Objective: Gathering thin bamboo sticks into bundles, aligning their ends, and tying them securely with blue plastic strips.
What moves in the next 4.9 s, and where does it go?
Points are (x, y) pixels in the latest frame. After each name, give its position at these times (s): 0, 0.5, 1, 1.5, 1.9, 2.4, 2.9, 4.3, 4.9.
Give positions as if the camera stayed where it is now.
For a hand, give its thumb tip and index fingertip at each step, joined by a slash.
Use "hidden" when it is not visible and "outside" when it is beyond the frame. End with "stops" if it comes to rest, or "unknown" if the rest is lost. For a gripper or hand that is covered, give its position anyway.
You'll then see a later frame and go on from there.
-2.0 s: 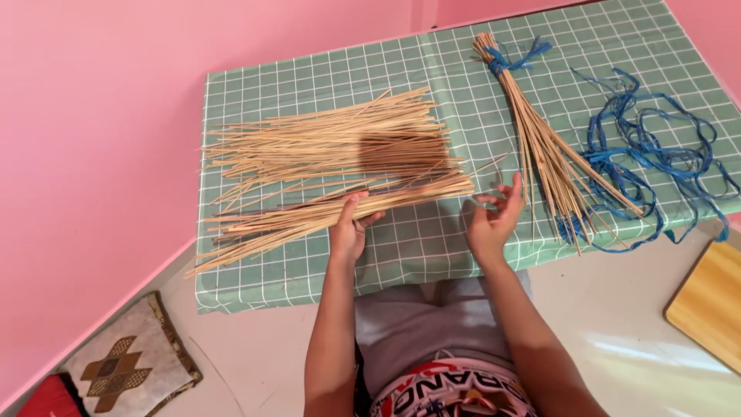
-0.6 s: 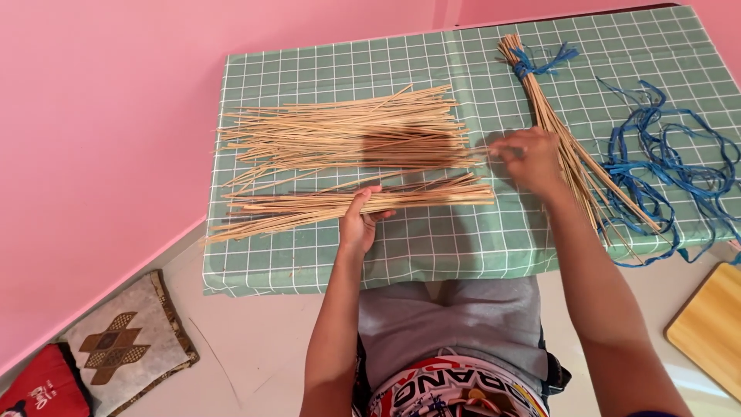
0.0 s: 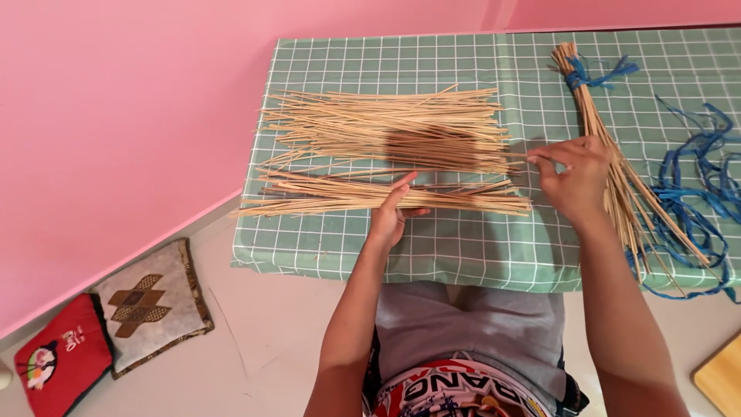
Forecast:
single thin bamboo stick: (411, 170) (391, 175) (382, 179) hidden hidden hidden hidden hidden hidden
right hand: (533, 159)/(531, 155) (501, 182)/(500, 175) (490, 191)/(485, 188) (496, 188)/(499, 161) (549, 214)/(603, 187) (534, 223)/(596, 194) (522, 221)/(566, 190) (518, 226)/(581, 200) (520, 223)/(560, 194)

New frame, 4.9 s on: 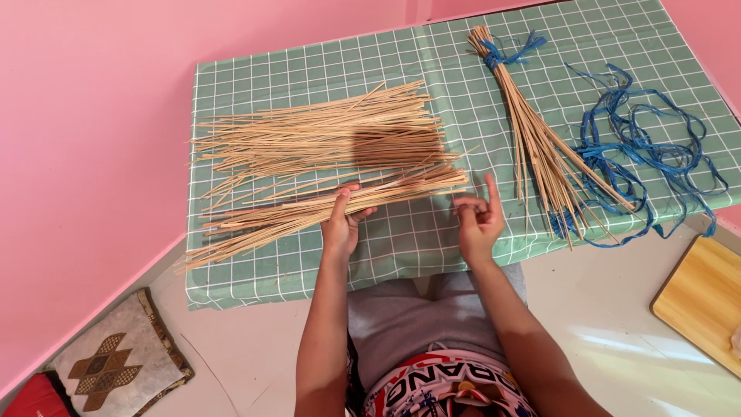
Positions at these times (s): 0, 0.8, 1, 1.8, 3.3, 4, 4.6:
right hand: (464, 208)/(492, 174) (455, 212)/(483, 175) (452, 211)/(483, 175) (449, 201)/(474, 174) (417, 155)/(418, 154) (419, 174)/(413, 178) (449, 171)/(448, 155)

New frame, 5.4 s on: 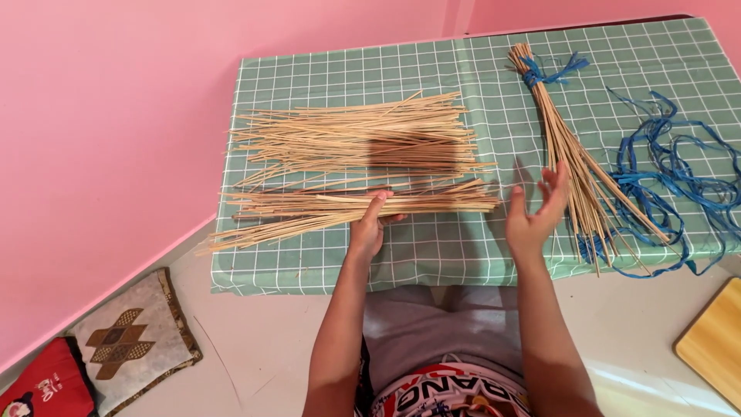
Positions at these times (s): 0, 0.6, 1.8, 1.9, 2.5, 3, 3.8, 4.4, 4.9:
bundle of thin bamboo sticks: (359, 207) (359, 210) (358, 212) (359, 212) (358, 212) (359, 210) (362, 212) (389, 187) (360, 213)
left hand: (381, 195)/(387, 193) (377, 194)/(386, 195) (383, 196)/(391, 197) (384, 195)/(392, 198) (382, 196)/(392, 194) (382, 193)/(390, 183) (375, 194)/(390, 203) (387, 195)/(379, 187) (394, 204)/(413, 201)
right hand: (515, 188)/(563, 162) (429, 206)/(419, 184) (443, 164)/(444, 161) (452, 143)/(451, 131) (488, 134)/(485, 134) (470, 189)/(464, 187) (446, 210)/(447, 203) (469, 215)/(480, 214) (451, 230)/(456, 222)

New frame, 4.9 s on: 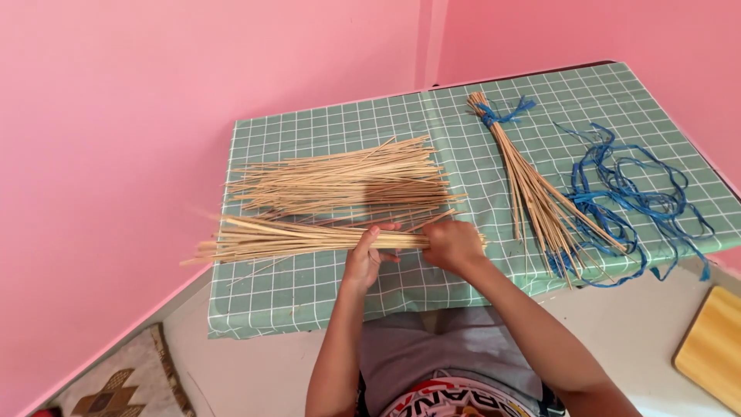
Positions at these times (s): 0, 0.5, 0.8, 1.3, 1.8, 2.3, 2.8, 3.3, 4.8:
bundle of thin bamboo sticks: (345, 239) (342, 246) (344, 250) (342, 253) (346, 248) (352, 257) (387, 259) (334, 229) (341, 207)
blue plastic strip: (593, 153) (593, 153) (593, 153) (606, 158) (574, 92) (444, 177) (427, 241) (424, 237) (390, 186)
left hand: (375, 228)/(393, 224) (379, 229)/(388, 229) (372, 234)/(383, 234) (376, 235)/(386, 236) (381, 233)/(389, 231) (368, 246)/(384, 251) (395, 248)/(409, 256) (347, 206)/(360, 207) (343, 185)/(359, 186)
right hand: (430, 250)/(434, 242) (430, 240)/(431, 232) (423, 241)/(430, 223) (620, 178)/(638, 176) (601, 91)/(602, 81) (461, 135)/(458, 135) (435, 245)/(431, 245) (439, 246)/(431, 245) (436, 214)/(426, 211)

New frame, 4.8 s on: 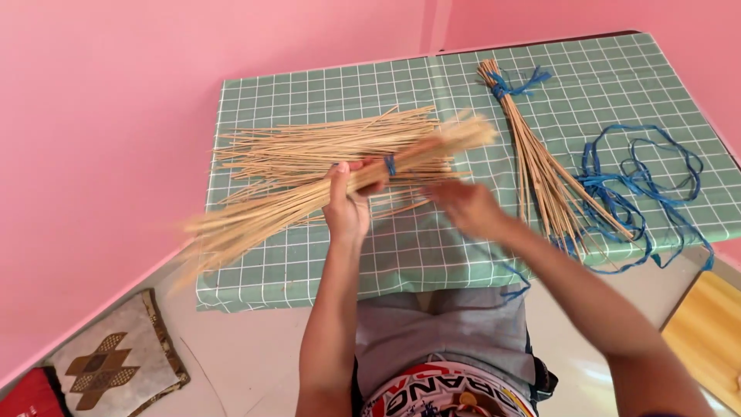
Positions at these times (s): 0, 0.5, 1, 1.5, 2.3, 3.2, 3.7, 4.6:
bundle of thin bamboo sticks: (338, 186) (361, 212) (330, 204) (307, 206) (320, 212) (350, 200) (344, 212) (343, 211)
blue plastic strip: (391, 166) (426, 226) (414, 199) (389, 177) (410, 212) (406, 195) (432, 235) (424, 206)
left hand: (341, 163)/(358, 165) (378, 201)/(393, 211) (381, 186)/(386, 190) (353, 174)/(364, 175) (386, 202)/(388, 205) (353, 180)/(370, 186) (396, 209)/(407, 219) (385, 193)/(393, 200)
right hand: (439, 198)/(429, 193) (448, 168)/(445, 162) (436, 189)/(437, 188) (418, 224)/(421, 223) (428, 177)/(434, 180) (413, 217)/(403, 211) (435, 221)/(429, 219) (438, 227)/(426, 213)

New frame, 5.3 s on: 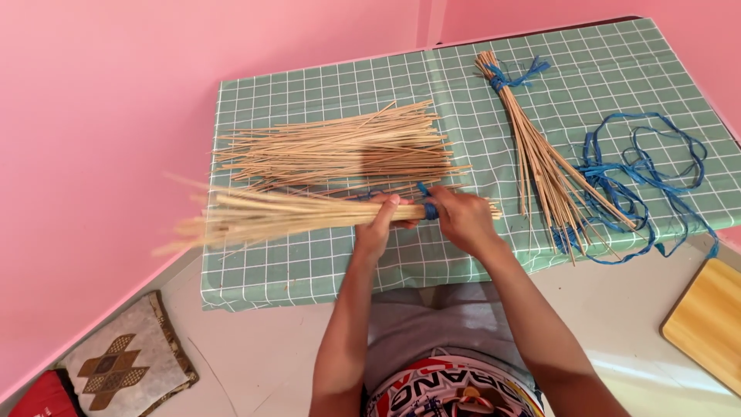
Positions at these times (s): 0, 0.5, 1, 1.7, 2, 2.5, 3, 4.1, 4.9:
bundle of thin bamboo sticks: (342, 213) (329, 215) (322, 215) (329, 198) (339, 199) (342, 201) (363, 195) (357, 187) (345, 202)
blue plastic strip: (430, 210) (433, 215) (430, 216) (431, 207) (425, 205) (424, 202) (436, 200) (438, 193) (432, 208)
left hand: (393, 198)/(403, 202) (411, 198)/(405, 187) (421, 195)/(416, 193) (396, 229)/(415, 198) (402, 193)/(404, 197) (430, 210)/(418, 193) (429, 216)/(430, 215) (417, 206)/(425, 218) (422, 209)/(422, 199)
right hand: (430, 199)/(427, 192) (434, 197)/(432, 199) (435, 200)/(429, 209) (439, 193)/(439, 199) (433, 193)/(433, 198) (432, 191)/(432, 192) (443, 181)/(446, 181) (451, 172)/(455, 178) (439, 186)/(444, 193)

